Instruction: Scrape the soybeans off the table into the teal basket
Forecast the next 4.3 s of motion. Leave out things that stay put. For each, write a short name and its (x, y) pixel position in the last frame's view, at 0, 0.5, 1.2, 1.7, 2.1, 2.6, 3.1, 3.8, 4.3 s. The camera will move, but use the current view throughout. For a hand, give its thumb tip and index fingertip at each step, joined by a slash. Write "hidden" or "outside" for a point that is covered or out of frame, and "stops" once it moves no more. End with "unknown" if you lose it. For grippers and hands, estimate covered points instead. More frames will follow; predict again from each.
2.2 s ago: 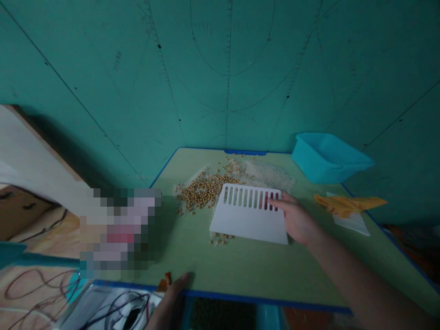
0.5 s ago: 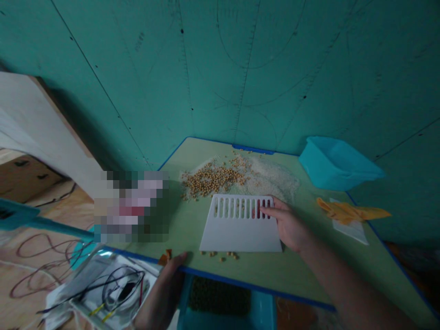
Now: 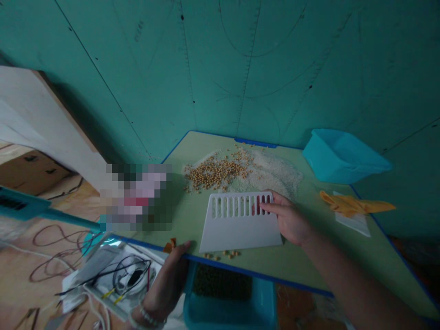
white slotted plastic scraper: (241, 222) (240, 224) (240, 226) (238, 232) (239, 221) (293, 230) (280, 245) (291, 191) (279, 185)
teal plastic basket with dark contents: (230, 297) (229, 297) (229, 302) (230, 305) (229, 299) (222, 297) (224, 299) (222, 299) hidden
small batch of soybeans: (224, 255) (222, 257) (229, 258) (233, 264) (243, 262) (243, 262) (240, 263) hidden hidden
left hand: (192, 244)/(195, 244) (192, 245)/(199, 240) (194, 244)/(203, 235) (194, 245)/(206, 239) (192, 245)/(201, 241) (193, 243)/(194, 241) stops
right hand: (259, 205)/(259, 199) (259, 208)/(258, 202) (259, 208)/(258, 204) (258, 214)/(258, 208) (265, 205)/(265, 198) (320, 220)/(318, 213) (307, 235)/(306, 228) (316, 187)/(317, 182) (302, 176)/(303, 176)

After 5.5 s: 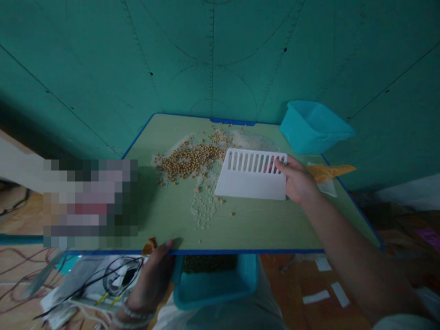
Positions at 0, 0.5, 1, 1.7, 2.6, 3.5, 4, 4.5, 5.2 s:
white slotted plastic scraper: (253, 174) (252, 182) (245, 197) (234, 203) (240, 196) (244, 210) (266, 177) (265, 202) (264, 232)
teal plastic basket with dark contents: (215, 280) (215, 280) (216, 280) (217, 281) (218, 281) (220, 283) (219, 283) (239, 285) (243, 291)
left hand: (175, 240)/(177, 237) (175, 241)/(179, 237) (176, 239)/(184, 237) (176, 241)/(184, 239) (176, 242)/(183, 238) (175, 241)/(183, 236) (176, 240)/(181, 237) (191, 246)/(205, 238) (195, 241)/(207, 251)
right hand: (273, 161)/(272, 158) (272, 163)/(273, 164) (264, 176)/(263, 173) (257, 184)/(256, 182) (263, 179)/(262, 176) (264, 184)/(264, 182) (288, 162)/(290, 162) (289, 187)/(289, 187) (292, 214)/(290, 212)

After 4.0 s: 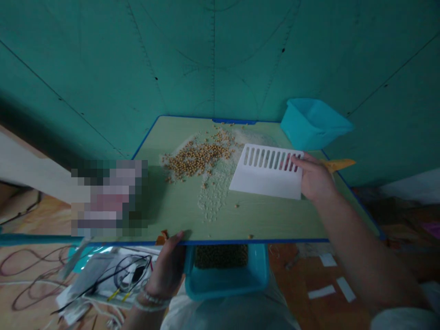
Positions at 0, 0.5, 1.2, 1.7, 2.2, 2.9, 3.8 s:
white slotted plastic scraper: (268, 171) (269, 195) (268, 222) (267, 210) (239, 216) (269, 191) (230, 217)
teal plastic basket with dark contents: (227, 270) (246, 272) (250, 276) (230, 269) (224, 269) stops
left hand: (186, 232)/(190, 229) (200, 237)/(212, 231) (204, 232)/(215, 241) (182, 231)/(196, 225) (180, 232)/(188, 224) (180, 231)/(184, 228) (180, 230)/(183, 224)
right hand: (289, 156)/(291, 156) (290, 180)/(290, 180) (294, 204)/(292, 203) (298, 198)/(297, 195) (266, 200)/(264, 196) (295, 184)/(296, 180) (260, 209)/(257, 203)

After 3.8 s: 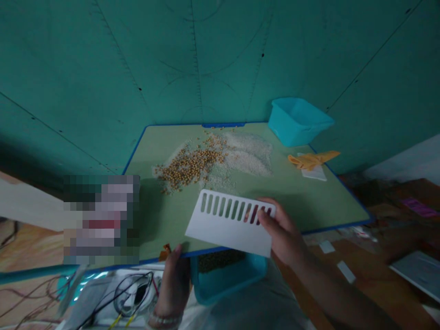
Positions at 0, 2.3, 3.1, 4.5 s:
white slotted plastic scraper: (232, 222) (224, 182) (271, 183) (227, 178)
left hand: (182, 242)/(185, 235) (178, 247)/(180, 246) (179, 241)/(184, 238) (185, 246)/(187, 239)
right hand: (260, 210)/(256, 203) (237, 164)/(236, 165) (293, 168)/(292, 169) (244, 160)/(245, 161)

